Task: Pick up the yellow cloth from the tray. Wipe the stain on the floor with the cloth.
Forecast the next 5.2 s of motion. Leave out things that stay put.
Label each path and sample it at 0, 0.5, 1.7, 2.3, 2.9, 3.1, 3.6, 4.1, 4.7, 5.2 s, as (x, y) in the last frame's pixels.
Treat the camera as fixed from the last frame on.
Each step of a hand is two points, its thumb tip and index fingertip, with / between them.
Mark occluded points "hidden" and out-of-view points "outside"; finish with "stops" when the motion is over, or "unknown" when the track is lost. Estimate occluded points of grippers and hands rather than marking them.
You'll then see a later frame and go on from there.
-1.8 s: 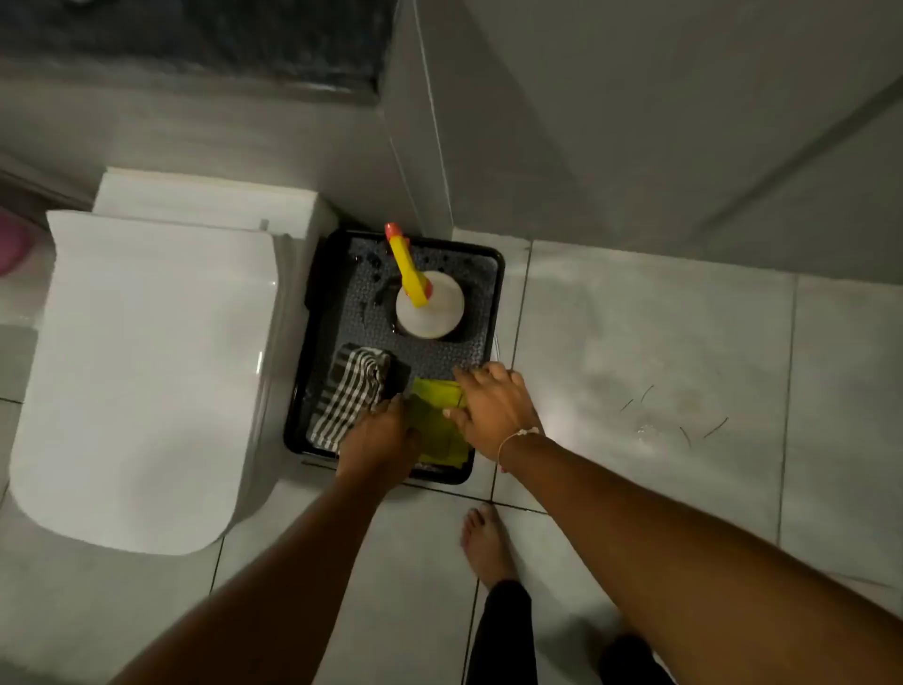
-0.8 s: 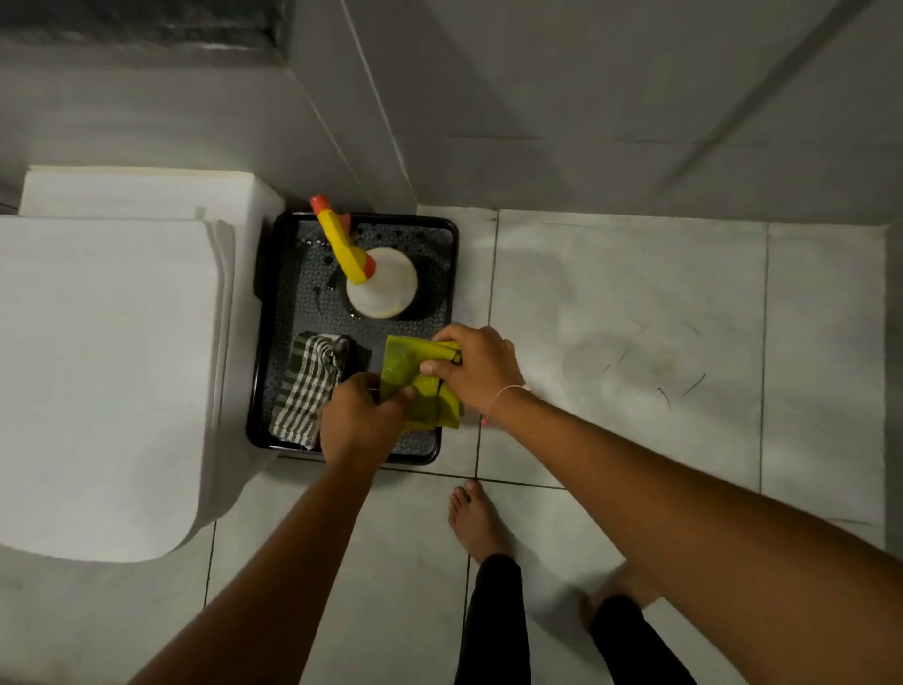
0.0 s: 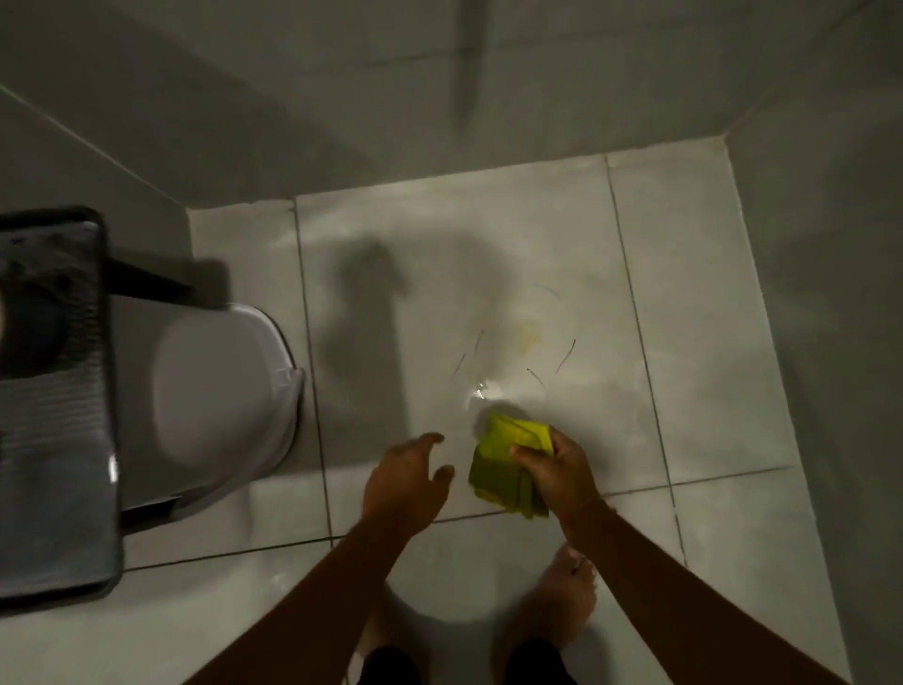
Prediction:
yellow cloth: (511, 463) (536, 413) (576, 392) (561, 394) (583, 338) (585, 360) (582, 307) (556, 296) (574, 309) (541, 260)
left hand: (449, 464)/(439, 434) (417, 371)/(400, 336) stops
right hand: (512, 449)/(513, 435) (532, 443)/(518, 402) (566, 420)/(562, 371) (562, 428)/(537, 385) (569, 367)/(561, 327) (583, 385)/(565, 346) (571, 332)/(572, 288) (550, 324)/(537, 284) (581, 337)/(558, 305) (547, 280)/(525, 251)

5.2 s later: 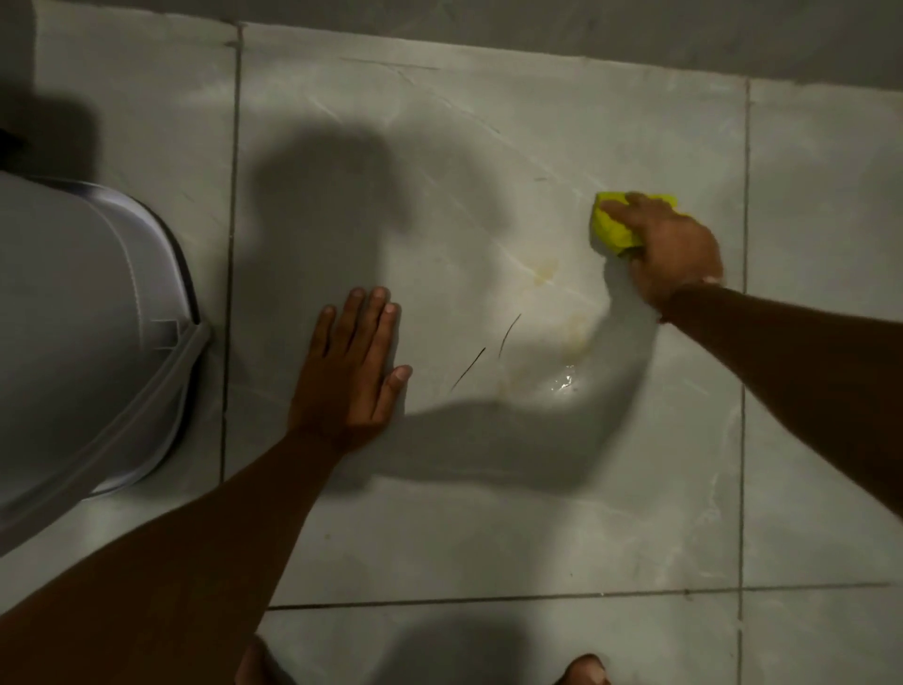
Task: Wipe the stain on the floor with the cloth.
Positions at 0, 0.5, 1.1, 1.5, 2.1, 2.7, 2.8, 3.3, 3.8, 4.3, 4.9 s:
yellow cloth: (634, 222) (566, 254) (608, 248) (583, 254) (605, 315) (589, 378) (629, 387) (603, 363) (538, 434) (585, 406) (535, 367)
right hand: (633, 257)/(609, 203) (575, 306)/(534, 259) (597, 273)/(576, 241) (569, 286)/(542, 247) (612, 350)/(577, 315) (603, 425)/(554, 392) (632, 419)/(598, 388) (586, 397)/(563, 354) (533, 463)/(497, 431) (578, 434)/(552, 401) (527, 403)/(490, 373)

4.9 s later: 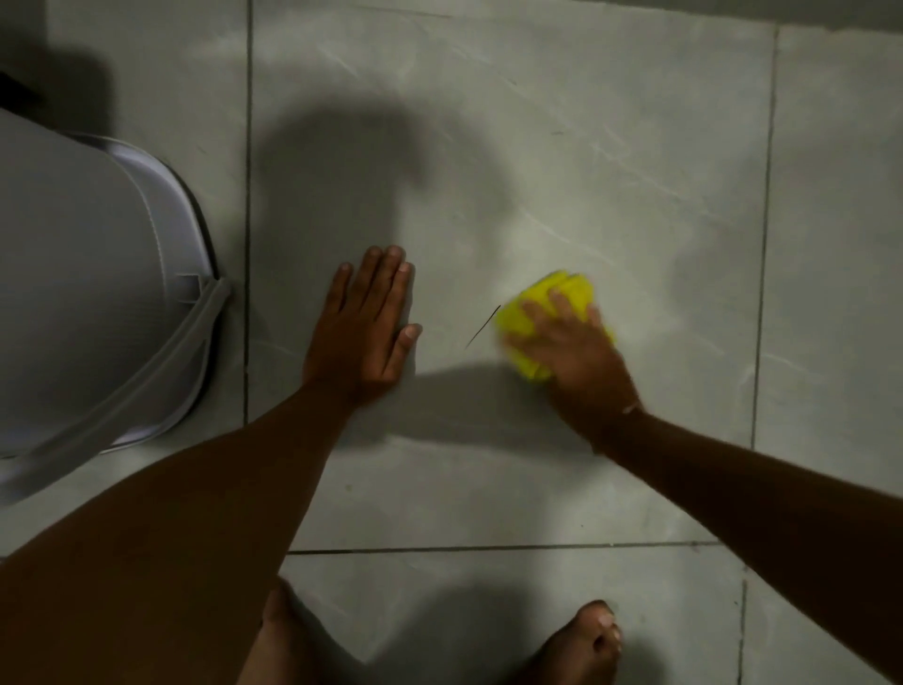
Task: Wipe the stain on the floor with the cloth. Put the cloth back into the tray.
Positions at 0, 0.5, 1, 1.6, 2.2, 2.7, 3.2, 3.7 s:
yellow cloth: (550, 323) (534, 362) (547, 332) (541, 355) (520, 313) (503, 305) (470, 480) hidden
left hand: (411, 322)/(401, 261) (408, 321)/(398, 260) (411, 324)/(401, 263) (409, 323)/(399, 262) (412, 322)/(403, 263) (410, 324)/(403, 264) (381, 437)/(379, 392) unknown
right hand: (542, 359)/(505, 330) (537, 395)/(498, 385) (542, 362)/(511, 331) (539, 390)/(506, 375) (503, 356)/(472, 309) (491, 353)/(457, 302) (461, 471)/(440, 408) unknown

